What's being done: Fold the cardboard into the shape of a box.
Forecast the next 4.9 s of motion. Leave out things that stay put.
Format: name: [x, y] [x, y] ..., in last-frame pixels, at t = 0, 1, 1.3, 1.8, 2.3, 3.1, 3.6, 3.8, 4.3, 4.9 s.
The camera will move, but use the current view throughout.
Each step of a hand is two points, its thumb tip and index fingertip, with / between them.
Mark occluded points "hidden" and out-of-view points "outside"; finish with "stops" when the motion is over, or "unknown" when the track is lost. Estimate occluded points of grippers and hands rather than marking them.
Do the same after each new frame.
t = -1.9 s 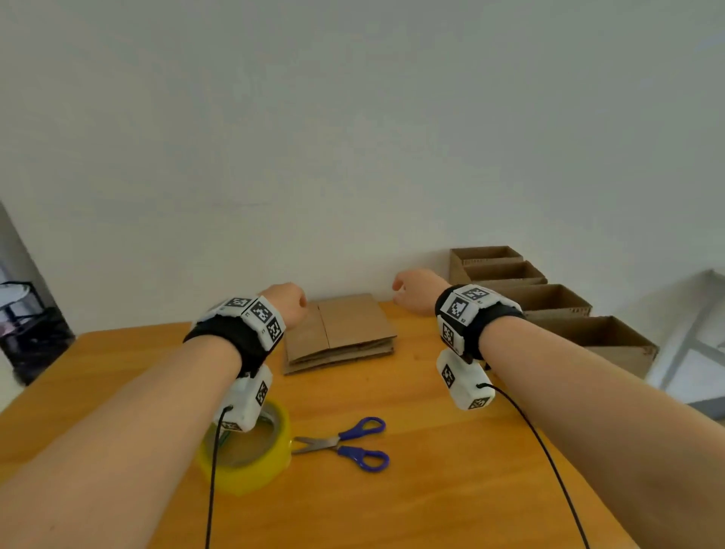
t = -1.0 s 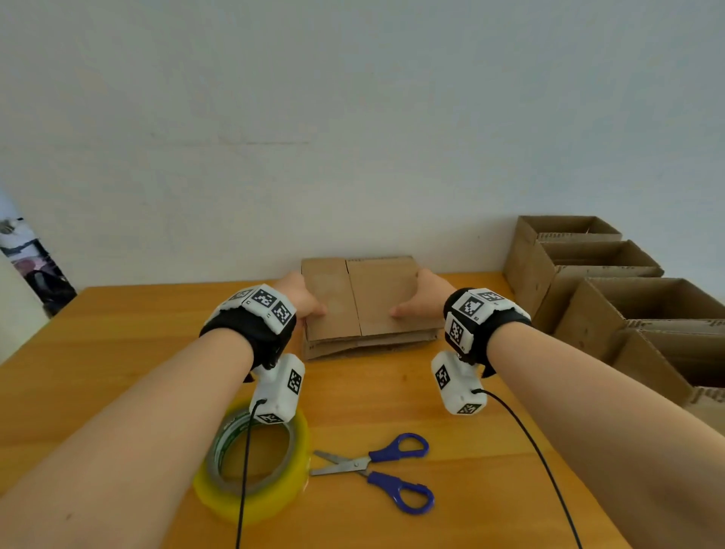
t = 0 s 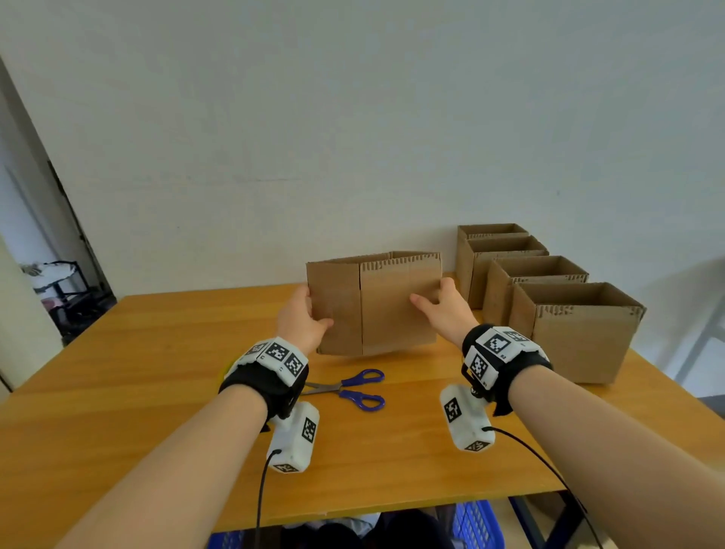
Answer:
brown cardboard box: [374, 304] [370, 308] [365, 309] [365, 312] [366, 312] [370, 299] [367, 299] [365, 301] [363, 300] [360, 312]
left hand: [335, 319]/[316, 291] [338, 299]/[327, 289] [325, 284]/[323, 283] [322, 270]/[329, 281] [324, 270]/[333, 282] [322, 286]/[344, 291] [331, 297]/[333, 281] [332, 301]/[333, 283] [333, 303]/[326, 282] [322, 285]/[321, 285]
right hand: [413, 294]/[431, 282] [406, 299]/[419, 287] [393, 300]/[408, 286] [393, 304]/[402, 294] [423, 274]/[405, 285] [421, 279]/[413, 288] [410, 294]/[405, 283] [410, 291]/[406, 279] [407, 292]/[403, 277] [404, 294]/[399, 279]

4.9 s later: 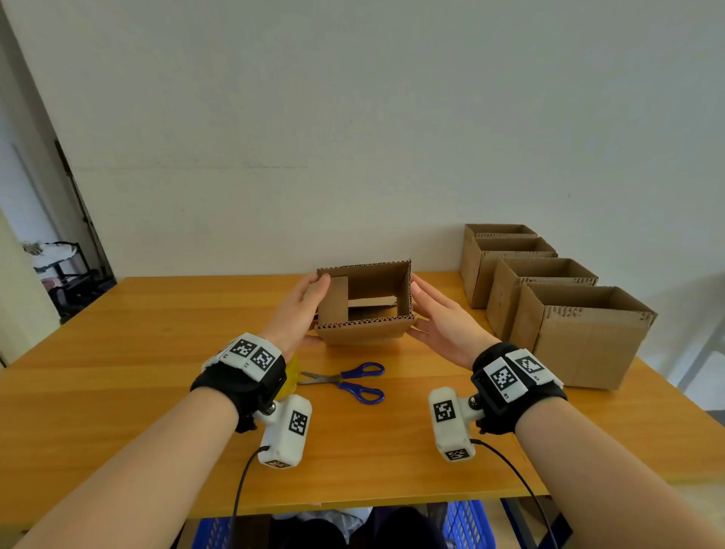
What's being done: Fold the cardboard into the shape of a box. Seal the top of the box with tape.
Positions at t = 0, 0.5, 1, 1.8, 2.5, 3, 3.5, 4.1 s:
yellowish tape roll: [279, 371] [279, 371] [279, 371] [279, 371] [279, 371] [279, 371] [279, 371] [257, 378]
left hand: [328, 273]/[326, 274] [333, 274]/[336, 277] [326, 288]/[316, 283] [327, 290]/[325, 288] [332, 277]/[338, 266] [326, 280]/[332, 277] [312, 287]/[312, 281] [285, 398]/[274, 381]
right hand: [410, 287]/[405, 273] [402, 299]/[402, 275] [406, 292]/[406, 278] [397, 306]/[410, 267] [394, 286]/[394, 269] [389, 280]/[382, 265] [362, 292]/[356, 269] [363, 293]/[354, 276]

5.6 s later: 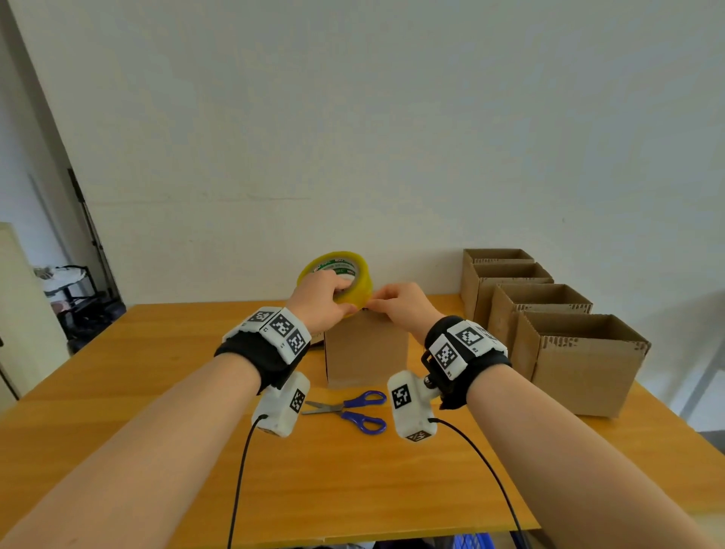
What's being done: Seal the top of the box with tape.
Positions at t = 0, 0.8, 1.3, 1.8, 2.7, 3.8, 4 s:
yellowish tape roll: [335, 281] [346, 295] [348, 276] [348, 266] [349, 267] [360, 278] [361, 278]
left hand: [358, 304]/[353, 296] [342, 320]/[333, 291] [334, 277]/[321, 264] [328, 258]/[320, 246] [322, 264]/[316, 273] [347, 257]/[330, 265] [351, 258]/[332, 265]
right hand: [364, 300]/[366, 303] [373, 287]/[380, 295] [389, 282]/[390, 288] [394, 280]/[394, 286] [403, 280]/[404, 284] [418, 311]/[415, 309] [415, 315]/[414, 316]

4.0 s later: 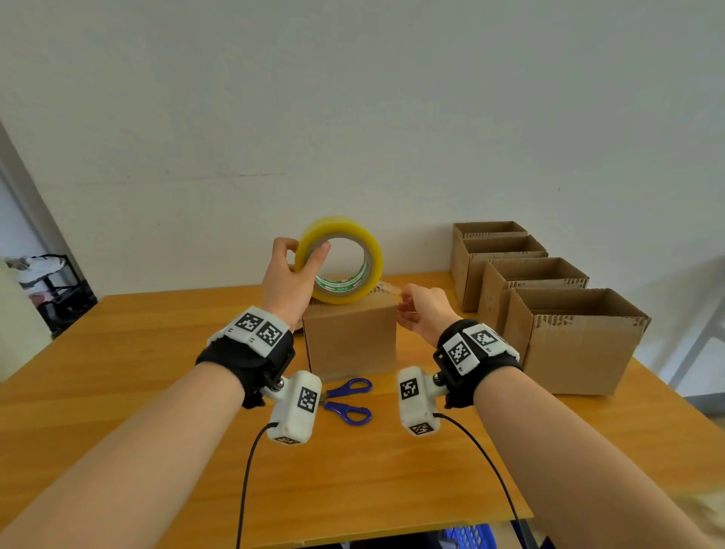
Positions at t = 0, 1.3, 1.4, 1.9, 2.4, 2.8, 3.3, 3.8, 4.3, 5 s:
yellowish tape roll: [339, 260] [342, 260] [346, 260] [329, 259] [293, 261] [274, 271] [266, 280] [250, 298] [256, 309] [262, 314]
left hand: [326, 239]/[307, 248] [334, 254]/[320, 262] [333, 254]/[320, 262] [302, 249]/[299, 246] [264, 248]/[261, 236] [247, 258]/[248, 244] [238, 266]/[243, 251] [226, 286]/[233, 270] [230, 296]/[235, 281] [236, 303]/[237, 290]
right hand: [401, 297]/[400, 298] [346, 338]/[354, 270] [351, 339]/[355, 277] [361, 336]/[365, 276] [362, 337]/[366, 272] [361, 337]/[368, 271] [361, 337]/[368, 272] [360, 337]/[367, 272] [359, 335]/[350, 273] [324, 330]/[343, 270]

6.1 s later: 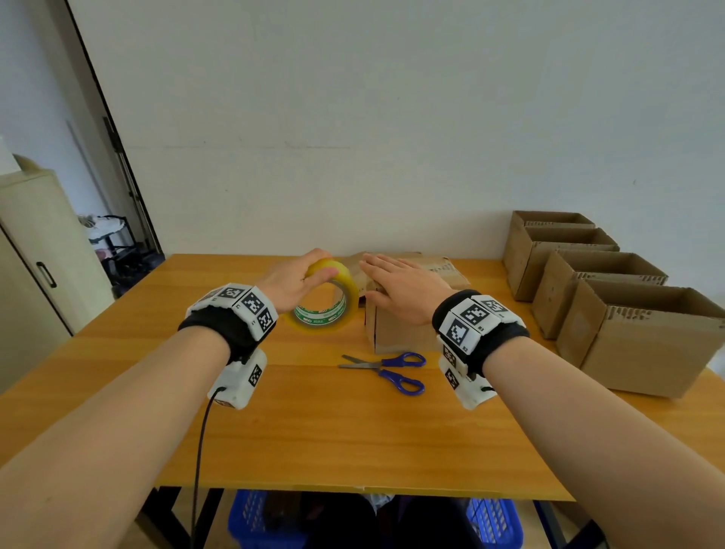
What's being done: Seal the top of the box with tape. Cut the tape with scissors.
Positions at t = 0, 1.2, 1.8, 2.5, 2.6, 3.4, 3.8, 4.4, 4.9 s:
yellowish tape roll: [323, 295] [331, 322] [332, 327] [333, 327] [334, 326] [336, 330] [334, 330] [331, 330] [328, 328]
blue-handled scissors: [383, 369] [383, 369] [386, 368] [397, 328] [396, 320] [386, 300] stops
left hand: [339, 269]/[333, 263] [354, 282]/[339, 281] [354, 289]/[343, 283] [351, 291]/[351, 282] [357, 291]/[351, 282] [367, 286]/[350, 281] [365, 283]/[348, 279] [353, 286]/[352, 282] [347, 288]/[347, 291]
right hand: [365, 289]/[360, 256] [376, 302]/[390, 298] [408, 373]/[412, 356] [397, 341]/[413, 358] [395, 324]/[410, 351] [378, 298]/[393, 325] [382, 302]/[394, 324] [383, 308]/[397, 328] [386, 309]/[399, 328]

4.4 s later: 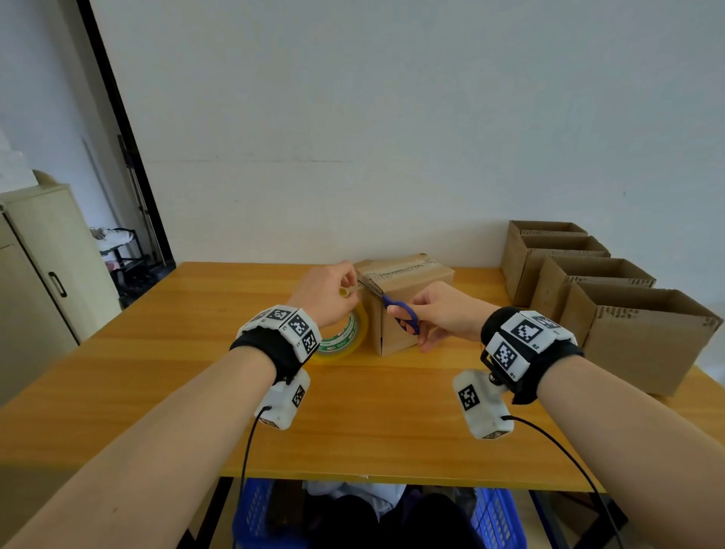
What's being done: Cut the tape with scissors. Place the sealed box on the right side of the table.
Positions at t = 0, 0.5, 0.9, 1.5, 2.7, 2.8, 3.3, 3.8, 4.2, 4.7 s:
brown cardboard box: [404, 301] [404, 301] [404, 301] [404, 301] [404, 301] [404, 301] [404, 301] [404, 301] [404, 301] [419, 296]
yellowish tape roll: [336, 327] [334, 325] [339, 327] [325, 323] [329, 335] [325, 333] [328, 327] [318, 349] [328, 354] [328, 354]
blue-handled scissors: [390, 304] [391, 305] [387, 302] [407, 301] [404, 307] [405, 310] [405, 314] [401, 317] [405, 337] [406, 356]
left hand: [357, 288]/[356, 285] [351, 290]/[352, 292] [356, 291]/[356, 294] [338, 289]/[343, 285] [350, 314]/[358, 305] [343, 313]/[354, 299] [339, 340]/[350, 318] [359, 375]/[361, 349] [338, 295]/[385, 257] [406, 292]/[388, 274]
right hand: [385, 306]/[399, 326] [388, 308]/[401, 327] [379, 299]/[393, 322] [401, 302]/[414, 321] [394, 314]/[415, 330] [393, 315]/[415, 330] [392, 326]/[420, 338] [389, 333]/[417, 342] [396, 347]/[418, 354] [415, 371]/[429, 357]

